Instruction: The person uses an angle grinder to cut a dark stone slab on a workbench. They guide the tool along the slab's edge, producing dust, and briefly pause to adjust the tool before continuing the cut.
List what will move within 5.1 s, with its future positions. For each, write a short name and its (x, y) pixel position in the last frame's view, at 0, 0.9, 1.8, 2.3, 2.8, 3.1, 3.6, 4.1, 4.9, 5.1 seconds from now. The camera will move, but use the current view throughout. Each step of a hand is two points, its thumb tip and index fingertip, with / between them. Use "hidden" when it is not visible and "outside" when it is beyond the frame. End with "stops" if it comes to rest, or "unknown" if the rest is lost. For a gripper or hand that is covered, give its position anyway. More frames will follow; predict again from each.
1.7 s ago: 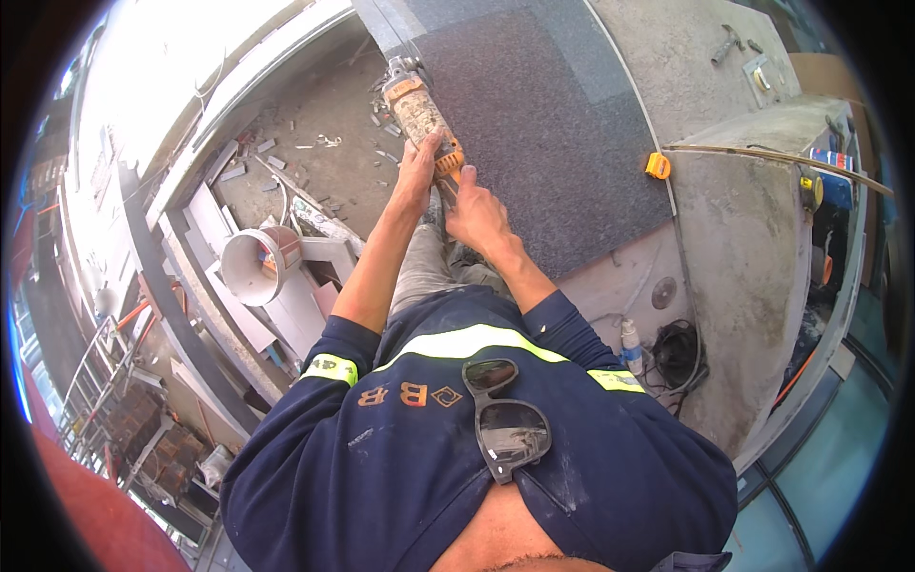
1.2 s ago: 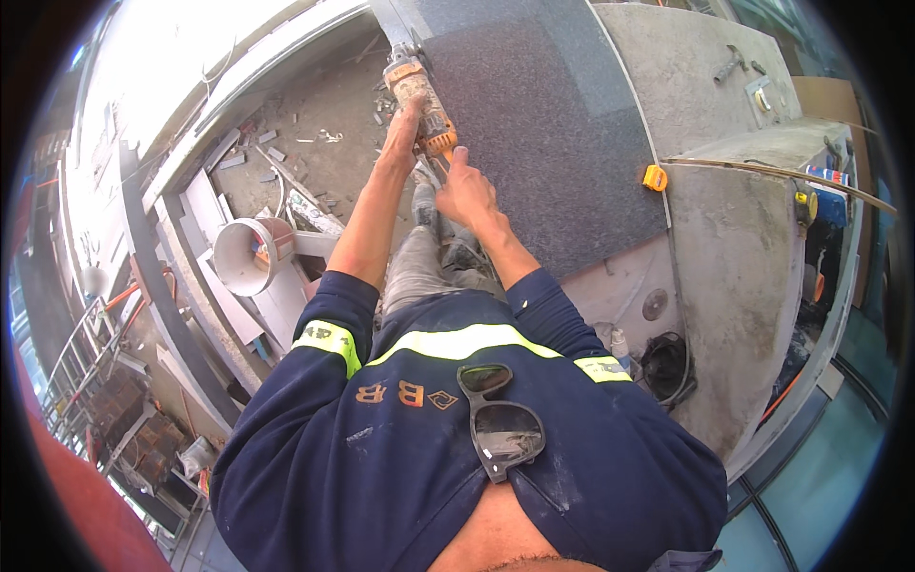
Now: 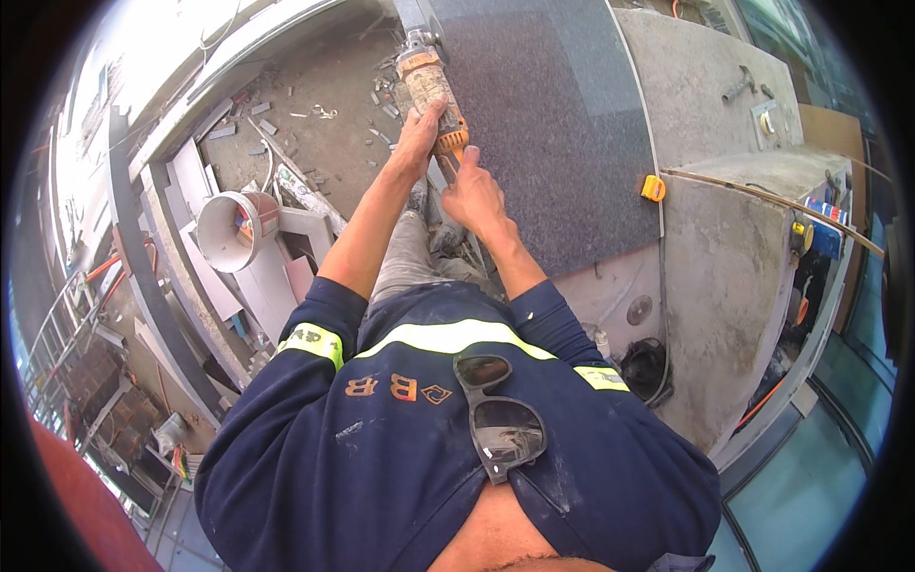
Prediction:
left hand: (439, 97)/(443, 105) (436, 85)/(438, 92) (437, 86)/(441, 94) (446, 108)/(450, 115) (438, 90)/(446, 101) (441, 98)/(449, 110) (439, 98)/(448, 108) (433, 78)/(439, 92) (434, 81)/(439, 94) (440, 98)/(447, 110)
right hand: (456, 191)/(473, 157) (449, 173)/(466, 143) (450, 173)/(466, 143) (460, 203)/(477, 171) (455, 193)/(474, 161) (458, 206)/(478, 172) (457, 205)/(477, 172) (452, 181)/(470, 149) (453, 183)/(471, 151) (458, 204)/(477, 171)

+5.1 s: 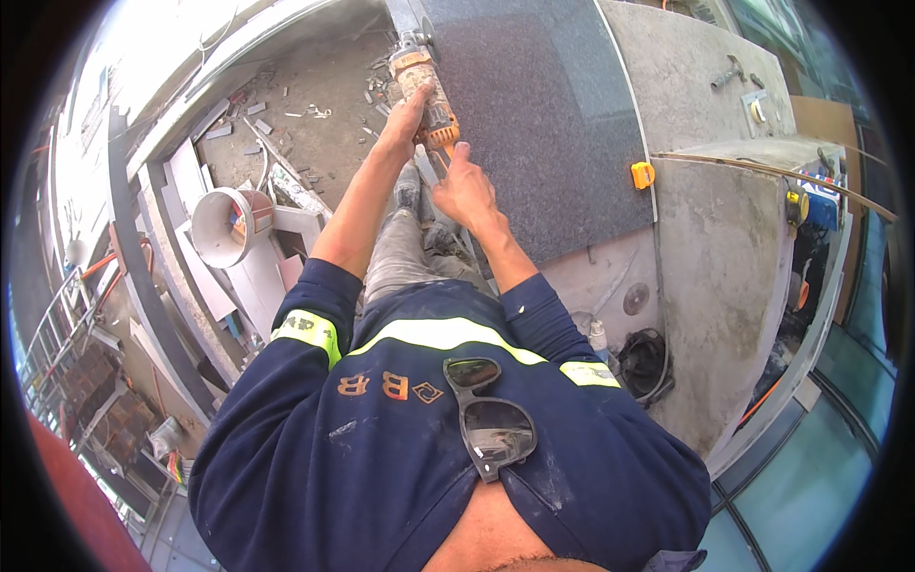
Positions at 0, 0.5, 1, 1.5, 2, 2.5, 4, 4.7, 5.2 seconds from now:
orange angle grinder: (427, 102) (423, 88) (430, 110) (432, 112) (425, 97) (434, 120) (437, 132) (437, 130) (428, 103)
left hand: (428, 83)/(435, 97) (423, 69)/(427, 84) (436, 104)/(442, 112) (434, 105)/(438, 112) (428, 84)/(434, 95) (440, 114)/(444, 120) (442, 112)/(446, 120) (442, 114)/(448, 122) (434, 89)/(437, 98)
right hand: (446, 185)/(464, 153) (440, 166)/(458, 137) (448, 195)/(466, 163) (448, 196)/(465, 166) (443, 173)/(459, 144) (451, 203)/(469, 173) (454, 211)/(472, 179) (457, 214)/(474, 181) (447, 186)/(463, 156)

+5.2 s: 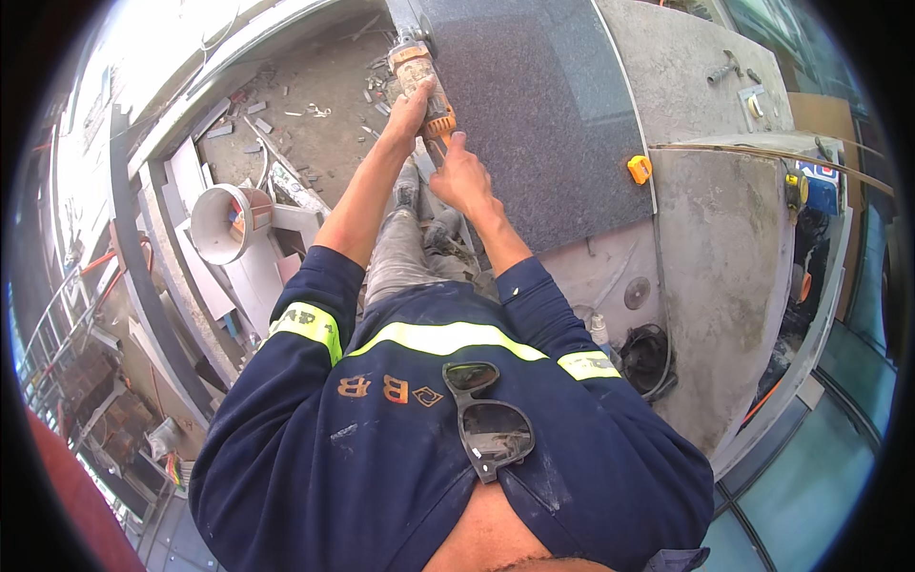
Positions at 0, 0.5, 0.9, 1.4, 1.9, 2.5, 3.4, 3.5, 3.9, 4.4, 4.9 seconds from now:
orange angle grinder: (425, 94) (431, 107) (433, 115) (427, 97) (436, 121) (441, 131) (441, 128) (436, 117) (435, 120) (443, 138) (434, 117)
left hand: (431, 81)/(434, 90) (435, 91)/(441, 101) (438, 97)/(441, 107) (433, 83)/(434, 94) (441, 111)/(441, 118) (444, 119)/(446, 126) (442, 116)/(447, 124) (438, 106)/(443, 115) (439, 108)/(446, 117) (446, 126)/(453, 132) (439, 105)/(446, 114)
right hand: (443, 175)/(460, 146) (447, 188)/(465, 155) (450, 197)/(467, 166) (445, 177)/(460, 149) (454, 203)/(472, 171) (459, 213)/(476, 180) (458, 207)/(474, 176) (454, 196)/(471, 166) (451, 200)/(468, 173) (459, 218)/(476, 187) (453, 201)/(470, 168)

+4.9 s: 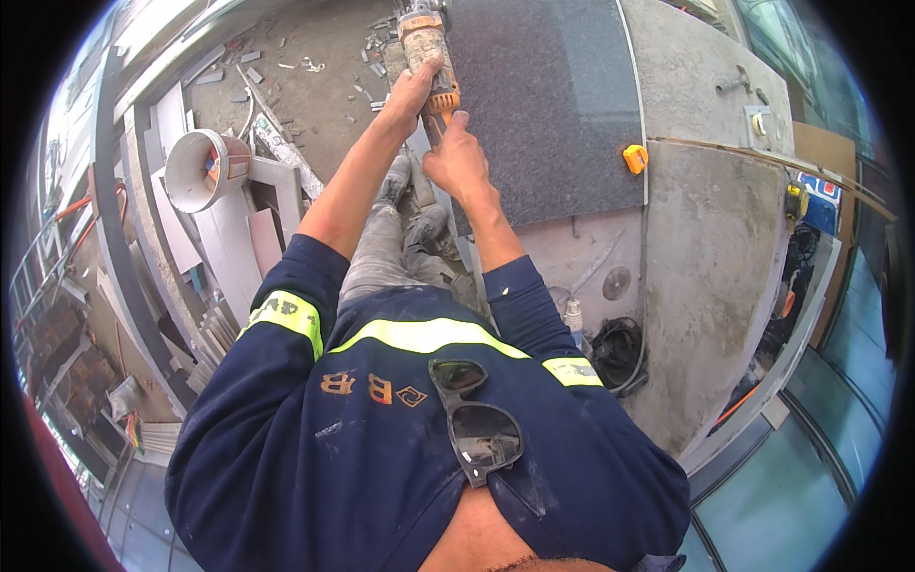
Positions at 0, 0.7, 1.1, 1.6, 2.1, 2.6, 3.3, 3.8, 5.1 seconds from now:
orange angle grinder: (432, 69) (433, 64) (441, 92) (479, 108) (482, 127) (455, 130) (477, 143) (510, 167) (425, 187)
left hand: (439, 58)/(444, 70) (438, 54)/(442, 69) (452, 87)/(455, 96) (479, 155)/(465, 145) (493, 186)/(472, 179) (475, 188)/(465, 179) (473, 209)/(461, 192) (500, 219)/(493, 200) (384, 159)/(434, 136)
right hand: (438, 156)/(461, 126) (437, 149)/(462, 118) (446, 181)/(467, 157) (452, 186)/(480, 162) (455, 200)/(491, 176) (452, 223)/(475, 196) (450, 231)/(483, 202) (472, 255)/(526, 216) (439, 280)/(461, 243)

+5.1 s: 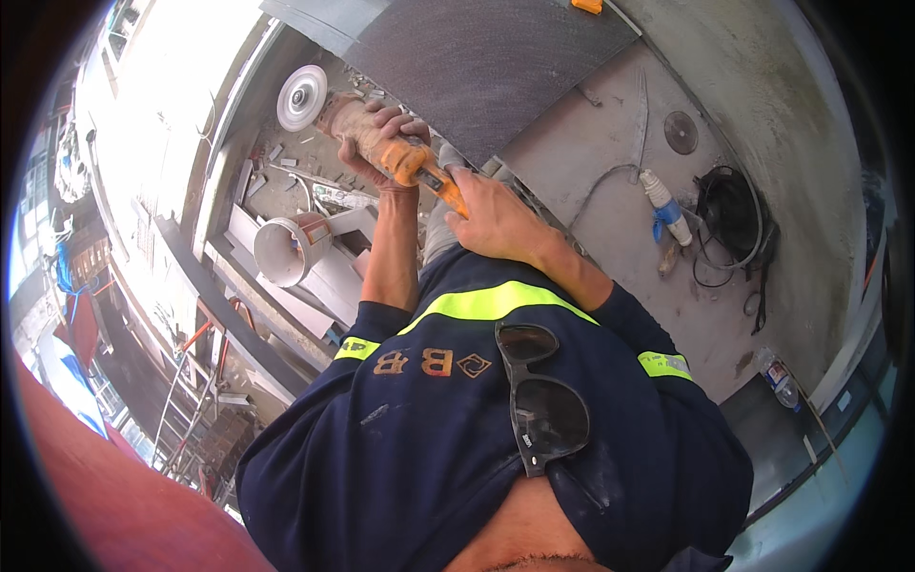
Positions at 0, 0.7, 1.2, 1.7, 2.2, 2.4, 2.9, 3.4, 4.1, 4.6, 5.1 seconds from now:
orange angle grinder: (383, 146) (387, 139) (380, 155) (379, 146) (365, 159) (373, 159) (383, 162) (380, 164) (382, 165) stops
left hand: (338, 149)/(365, 109) (368, 116)/(378, 115) (359, 146)/(378, 128) (371, 129)/(385, 124) (346, 157)/(369, 133) (343, 148)/(370, 127) (370, 139)/(378, 143) (357, 152)/(366, 146) (377, 141)/(382, 139) (388, 144)/(382, 145) (395, 141)/(382, 143)
right hand: (452, 211)/(456, 170) (465, 182)/(473, 152) (453, 231)/(462, 221) (464, 198)/(473, 175) (442, 212)/(447, 197) (438, 202)/(445, 208) (443, 186)/(462, 194) (458, 204)/(457, 187) (437, 212)/(452, 202) (418, 185)/(430, 157) (413, 190)/(433, 163)

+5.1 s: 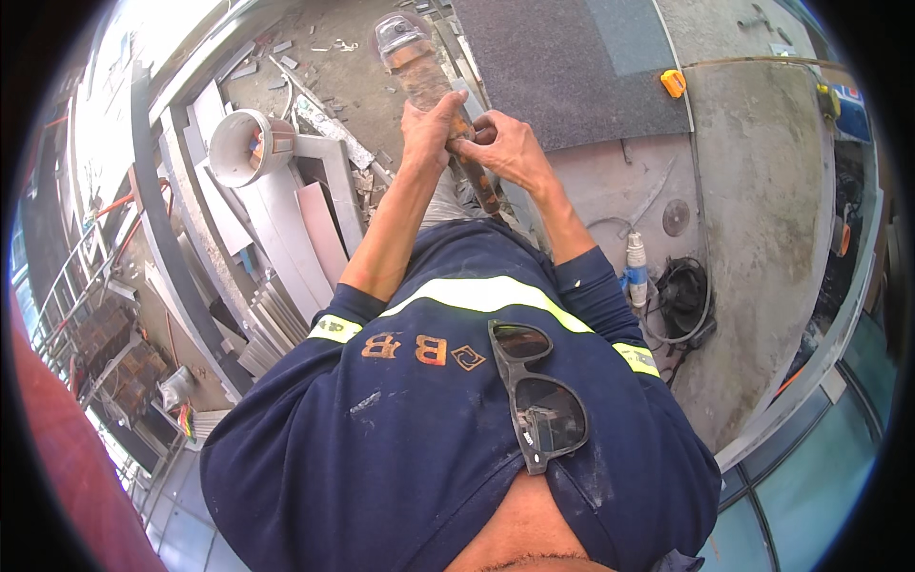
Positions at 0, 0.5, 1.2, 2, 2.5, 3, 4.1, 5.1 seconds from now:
orange angle grinder: (439, 109) (442, 105) (440, 106) (449, 104) (449, 103) (435, 83) (461, 29) (469, 33)
left hand: (460, 92)/(439, 87) (465, 94)/(442, 87) (461, 93)/(440, 88) (469, 98)/(447, 90) (472, 99)/(449, 92) (445, 74)/(456, 74) (475, 15)/(476, 20) (472, 18)/(476, 31)
right hand: (455, 146)/(477, 132) (464, 146)/(481, 135) (463, 144)/(477, 134) (468, 149)/(484, 138) (463, 150)/(486, 139) (460, 179)/(465, 164) (472, 97)/(495, 76) (482, 104)/(503, 80)

